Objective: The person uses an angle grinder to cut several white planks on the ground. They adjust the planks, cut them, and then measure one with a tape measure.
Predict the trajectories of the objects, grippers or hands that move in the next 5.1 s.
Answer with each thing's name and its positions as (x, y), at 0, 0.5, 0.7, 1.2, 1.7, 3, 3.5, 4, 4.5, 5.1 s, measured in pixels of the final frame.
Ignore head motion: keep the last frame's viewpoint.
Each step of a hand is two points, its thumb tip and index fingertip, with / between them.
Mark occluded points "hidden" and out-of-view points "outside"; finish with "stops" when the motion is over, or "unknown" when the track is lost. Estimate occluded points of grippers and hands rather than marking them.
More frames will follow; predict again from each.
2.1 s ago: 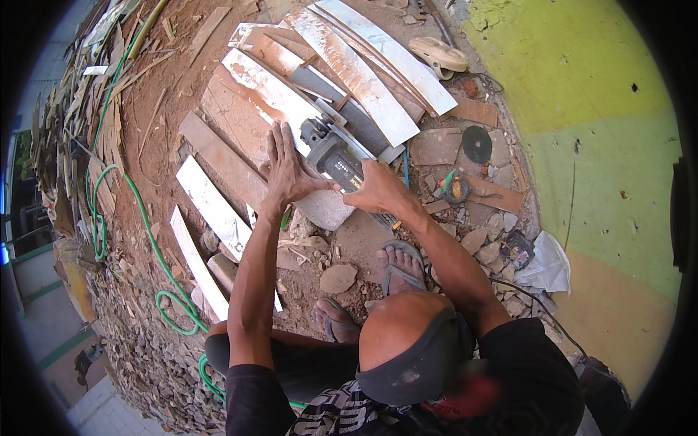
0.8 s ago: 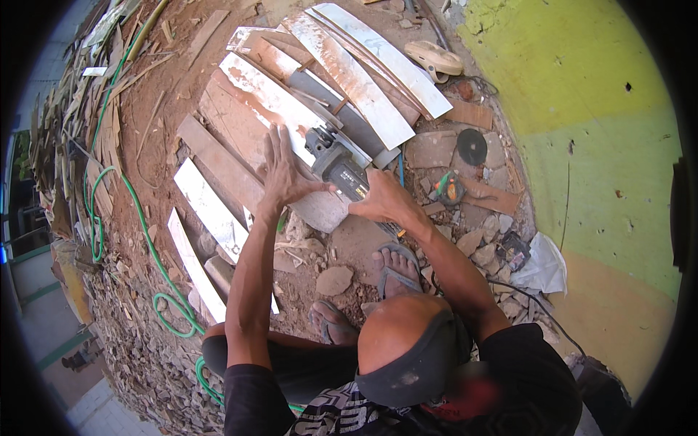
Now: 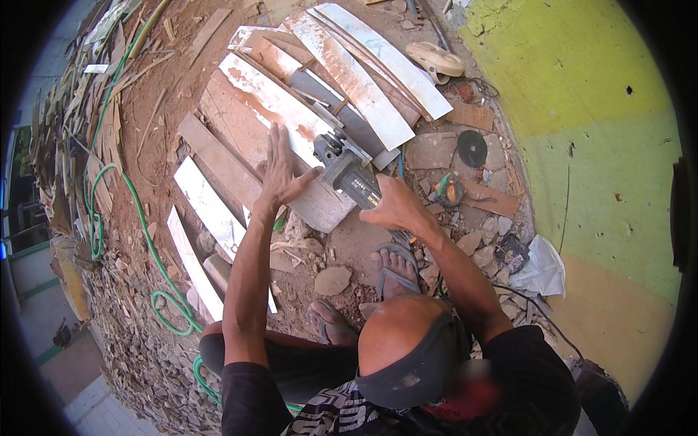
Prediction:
angle grinder: (351, 178) (357, 181) (358, 182) (361, 184) (360, 182) (360, 182) (361, 187) stops
left hand: (321, 170)/(281, 127) (316, 157)/(281, 127) unknown
right hand: (368, 212)/(378, 198) (375, 214)/(384, 199) (376, 216)/(385, 200) (378, 218)/(387, 199) (376, 216)/(385, 200) (375, 216)/(383, 201) (375, 218)/(385, 200) (380, 223)/(390, 209) stops

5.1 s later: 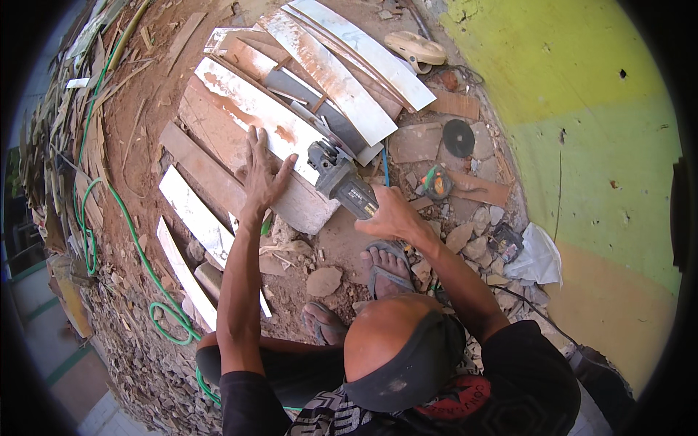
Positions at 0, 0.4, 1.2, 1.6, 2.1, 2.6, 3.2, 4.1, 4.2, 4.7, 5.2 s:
angle grinder: (346, 186) (346, 187) (355, 192) (386, 151) (402, 152) (480, 151) (476, 149) (482, 152) (482, 153) (475, 165) (475, 165)
white plank with rust-brown streak: (257, 111) (258, 111) (259, 111) (264, 115) (264, 115) (264, 115) (254, 118) (253, 125) (248, 129) (172, 201) (205, 239)
right hand: (364, 219)/(372, 205) (363, 220)/(372, 206) (369, 226)/(378, 208) (379, 191)/(388, 176) (397, 185)/(403, 177) (468, 167)/(495, 153) (473, 164)/(499, 155) (475, 168)/(497, 153) (482, 167)/(504, 154) (443, 190)/(456, 170) (295, 264)/(290, 240)

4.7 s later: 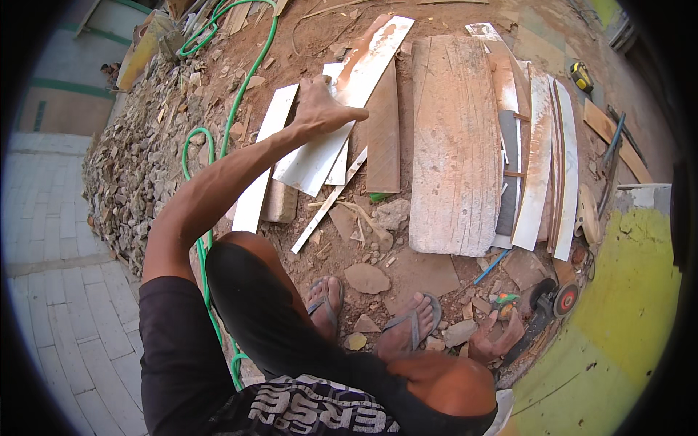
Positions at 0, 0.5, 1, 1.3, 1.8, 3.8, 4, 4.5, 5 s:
white plank with rust-brown streak: (351, 94) (329, 148) (367, 152) (375, 156) (374, 154) (415, 147) (427, 166) stops
green and orange tape measure: (505, 303) (505, 303) (505, 303) (505, 303) (505, 303) (504, 306) (505, 308) (512, 295) (482, 290)
short white marbled plank: (337, 147) (337, 147) (337, 147) (337, 147) (336, 124) (320, 142) stops
left hand: (359, 119)/(327, 87) (357, 185)/(321, 158) (393, 198)/(355, 169) (366, 169)/(343, 155) (329, 131)/(318, 133) (360, 202)/(365, 184) (384, 212)/(393, 196) (376, 214)/(385, 201) (363, 246)/(371, 239)
right hand: (510, 318)/(531, 317) (376, 251)/(388, 228) (377, 249)/(387, 228) (383, 247)/(395, 227) (387, 244)/(402, 226) (494, 306)/(521, 307) (494, 307)/(522, 308) (507, 300)/(522, 289) (473, 290)/(501, 281)

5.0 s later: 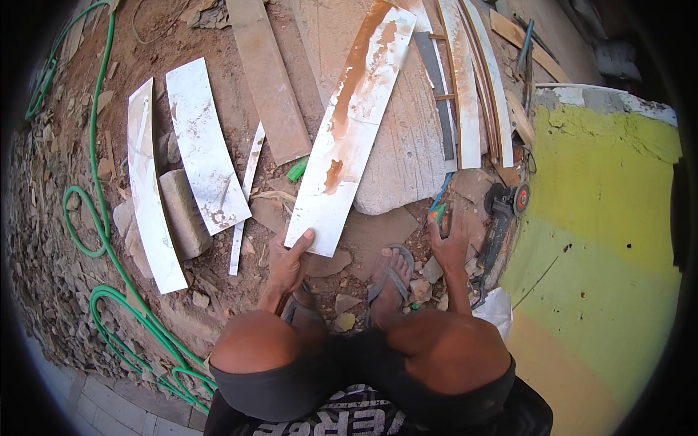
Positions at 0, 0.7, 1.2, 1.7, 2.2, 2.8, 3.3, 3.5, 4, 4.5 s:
white plank with rust-brown streak: (350, 122) (322, 112) (311, 92) (297, 77) (325, 79) (333, 82) stops
green and orange tape measure: (440, 217) (445, 217) (437, 216) (414, 240) stops
left hand: (306, 232)/(308, 219) (248, 197)/(258, 189) (221, 185)/(226, 180) (202, 160)/(197, 157) (226, 155)/(220, 149) (229, 171)/(231, 165) (244, 220)/(257, 204) (250, 244)/(257, 225) (265, 238)/(274, 218) (221, 310)/(229, 294)
right hand: (432, 220)/(454, 203) (457, 236)/(464, 221) (424, 224)/(453, 214) (425, 247)/(445, 237) (459, 278)/(464, 274) (460, 232)/(470, 225) (459, 182)/(460, 170) (432, 164)/(434, 148) (419, 163)/(418, 147) (397, 164)/(397, 152)

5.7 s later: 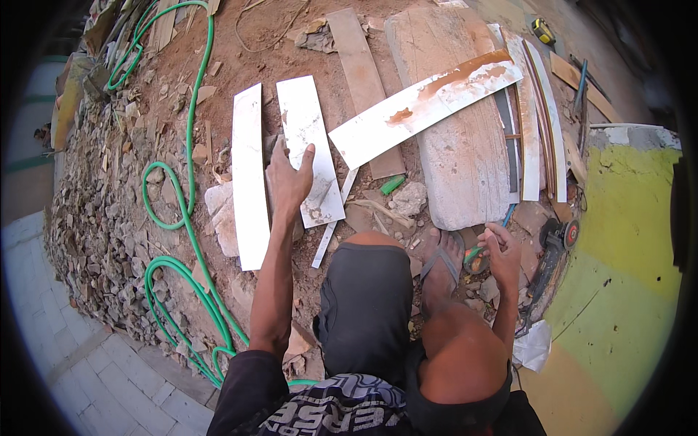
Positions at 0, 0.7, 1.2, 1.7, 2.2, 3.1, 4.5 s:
white plank with rust-brown streak: (429, 104) (429, 104) (429, 104) (429, 90) (414, 86) (437, 111) (437, 114)
long white plank: (250, 177) (227, 180) (256, 173) (255, 159) stops
left hand: (314, 149)/(285, 146) (237, 164)/(220, 162) (278, 139)/(254, 130) (319, 134)/(320, 135) (325, 126)/(325, 133) (345, 162)/(353, 164) (351, 188)/(338, 173)
right hand: (487, 232)/(485, 226) (485, 231)/(481, 224) (477, 236)/(478, 226) (451, 338)/(452, 332) (438, 359)/(439, 359) (519, 203)/(520, 193) (491, 96)/(487, 93)

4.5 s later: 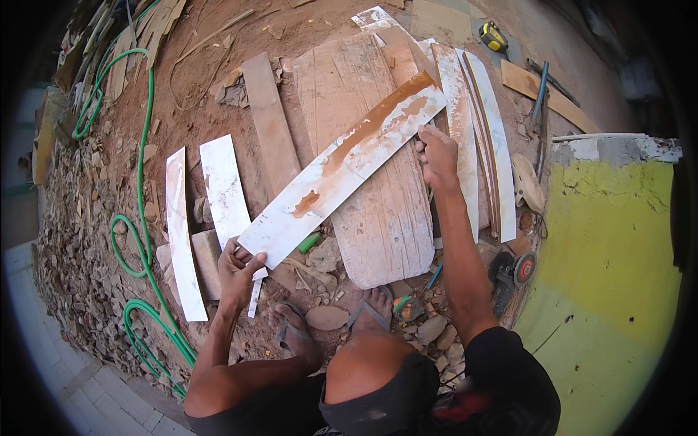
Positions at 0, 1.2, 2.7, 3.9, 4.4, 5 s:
white plank with rust-brown streak: (344, 169) (354, 175) (358, 179) stops
left hand: (264, 254)/(255, 238) (281, 262)/(272, 248) (287, 262)/(287, 250) (284, 263)/(294, 265) (272, 256)/(284, 259) (271, 256)/(282, 258)
right hand: (419, 130)/(416, 126) (432, 128)/(427, 120) (427, 139)/(434, 127) stops

